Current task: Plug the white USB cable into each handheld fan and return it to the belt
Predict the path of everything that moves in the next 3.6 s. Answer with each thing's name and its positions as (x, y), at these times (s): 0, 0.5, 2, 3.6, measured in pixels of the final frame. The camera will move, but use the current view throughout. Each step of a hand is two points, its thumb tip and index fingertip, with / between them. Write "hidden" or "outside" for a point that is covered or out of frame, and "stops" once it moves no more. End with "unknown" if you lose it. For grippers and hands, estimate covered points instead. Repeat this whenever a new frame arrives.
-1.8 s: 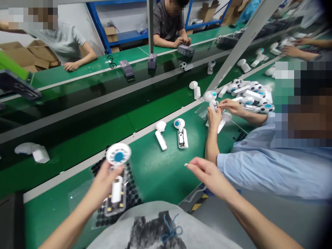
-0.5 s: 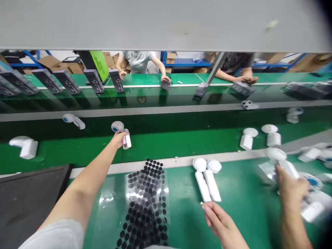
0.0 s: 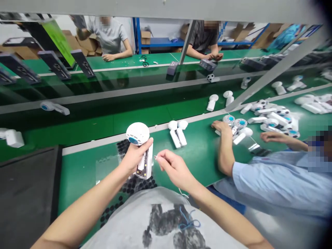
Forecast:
white USB cable: (157, 158) (148, 181) (156, 160) (132, 177)
white handheld fan: (142, 149) (136, 184) (96, 166) (125, 172)
left hand: (154, 139)/(150, 141) (151, 174)/(150, 164) (102, 158)/(104, 158) (110, 159)/(134, 157)
right hand: (158, 157)/(157, 163) (149, 184)/(152, 192) (150, 164)/(153, 164) (119, 185)/(122, 188)

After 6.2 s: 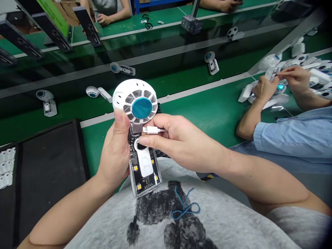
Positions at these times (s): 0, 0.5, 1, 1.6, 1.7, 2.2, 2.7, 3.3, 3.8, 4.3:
white USB cable: (152, 130) (154, 135) (158, 141) (156, 150) (155, 149) (162, 141) (192, 174) (214, 97) (242, 75) (225, 82)
white handheld fan: (140, 138) (139, 138) (140, 157) (133, 168) (132, 169) (131, 166) (157, 150) (196, 74) (235, 46) (218, 55)
left hand: (112, 109)/(147, 107) (113, 109)/(148, 109) (110, 113)/(156, 115) (98, 117)/(157, 122) (94, 116)/(156, 122) (109, 115)/(159, 122) (122, 88)/(176, 110) (182, 37)/(200, 65) (230, 53)/(221, 34) (224, 50)/(212, 46)

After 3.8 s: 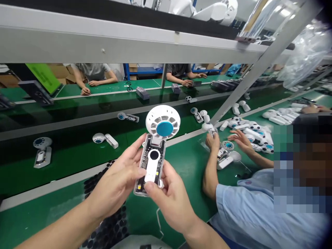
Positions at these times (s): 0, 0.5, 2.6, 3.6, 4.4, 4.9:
white USB cable: (161, 183) (155, 182) (157, 184) (152, 163) (139, 221) (150, 214)
white handheld fan: (156, 151) (151, 149) (147, 172) (147, 179) stops
white handheld fan: (105, 140) (105, 140) (129, 136) (132, 190) (131, 197) (141, 193)
left hand: (145, 165)/(148, 137) (150, 151)/(149, 137) (140, 127)/(134, 129) (134, 173)/(138, 175) (140, 191)/(138, 185) (150, 187)/(146, 182)
right hand: (146, 183)/(147, 159) (141, 182)/(143, 160) (146, 163)/(146, 157) (152, 165)/(149, 168) (143, 224)/(144, 232) (152, 217)/(153, 226)

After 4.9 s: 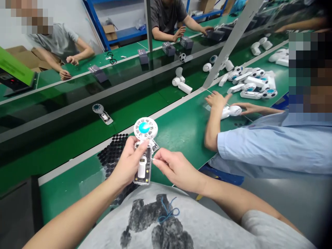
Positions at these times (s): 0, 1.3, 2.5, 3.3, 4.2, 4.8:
white USB cable: (153, 160) (168, 126) (156, 145) (160, 144) (178, 136) (155, 145)
white handheld fan: (154, 145) (154, 145) (154, 145) (154, 145) (145, 137) (139, 142)
white handheld fan: (144, 150) (168, 113) stops
white handheld fan: (103, 114) (114, 107) (148, 137) (153, 141) (161, 116) (161, 116)
left hand: (148, 140)/(146, 139) (121, 106)/(115, 108) (152, 132)/(151, 126) (158, 133)/(156, 131) (145, 128)/(129, 126) (146, 131)/(141, 130)
right hand: (155, 162)/(157, 167) (168, 125)/(168, 130) (156, 145)/(159, 150) (160, 144)/(162, 149) (178, 134)/(179, 142) (157, 144)/(158, 148)

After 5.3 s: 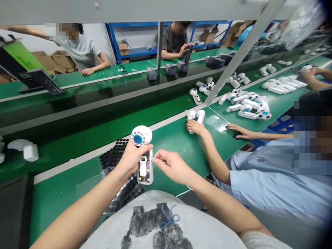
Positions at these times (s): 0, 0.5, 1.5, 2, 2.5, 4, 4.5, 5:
white USB cable: (154, 160) (152, 166) hidden hidden (159, 150) (146, 159) (145, 163) (147, 172)
white handheld fan: (144, 155) (143, 162) (154, 138) (163, 134) (163, 134) (163, 134) (163, 134) hidden
white handheld fan: (25, 149) (25, 149) (25, 149) (35, 130) (68, 124) (133, 146) (132, 153) (136, 159)
left hand: (153, 145)/(147, 141) (154, 154)/(148, 142) (164, 134)/(160, 131) (64, 130)/(57, 133) (77, 127)/(73, 129) (148, 143)/(147, 144) (148, 150)/(146, 150) (153, 163)/(151, 158)
right hand: (154, 160)/(156, 165) (154, 168)/(156, 173) unknown

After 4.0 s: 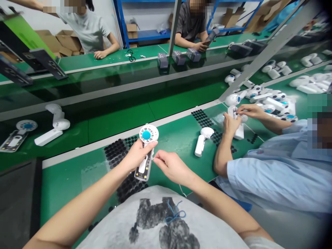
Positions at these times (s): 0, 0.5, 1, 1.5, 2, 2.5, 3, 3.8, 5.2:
white USB cable: (154, 158) (152, 162) (153, 171) (170, 156) (165, 140) (164, 138) (152, 149) (147, 162) (181, 162)
white handheld fan: (146, 152) (143, 159) (145, 161) (147, 142) (161, 132) (161, 132) (161, 132) (161, 132) (169, 132)
white handheld fan: (52, 132) (52, 132) (52, 132) (52, 132) (73, 119) (87, 118) (131, 143) (138, 153) (161, 141)
left hand: (157, 141)/(155, 141) (157, 149)/(153, 148) (159, 162)/(158, 156) (157, 139)/(153, 135) (99, 119)/(86, 115) (102, 118)/(96, 117) (133, 127)/(139, 135) (145, 142)/(144, 143) (166, 131)/(164, 131)
right hand: (155, 159)/(157, 165) (153, 162)/(156, 168) (152, 172)/(157, 181) (173, 157)/(171, 157) (166, 140)/(167, 141) (164, 139)/(163, 140) (154, 150)/(149, 151) (148, 162)/(147, 167) (169, 142)/(173, 137)

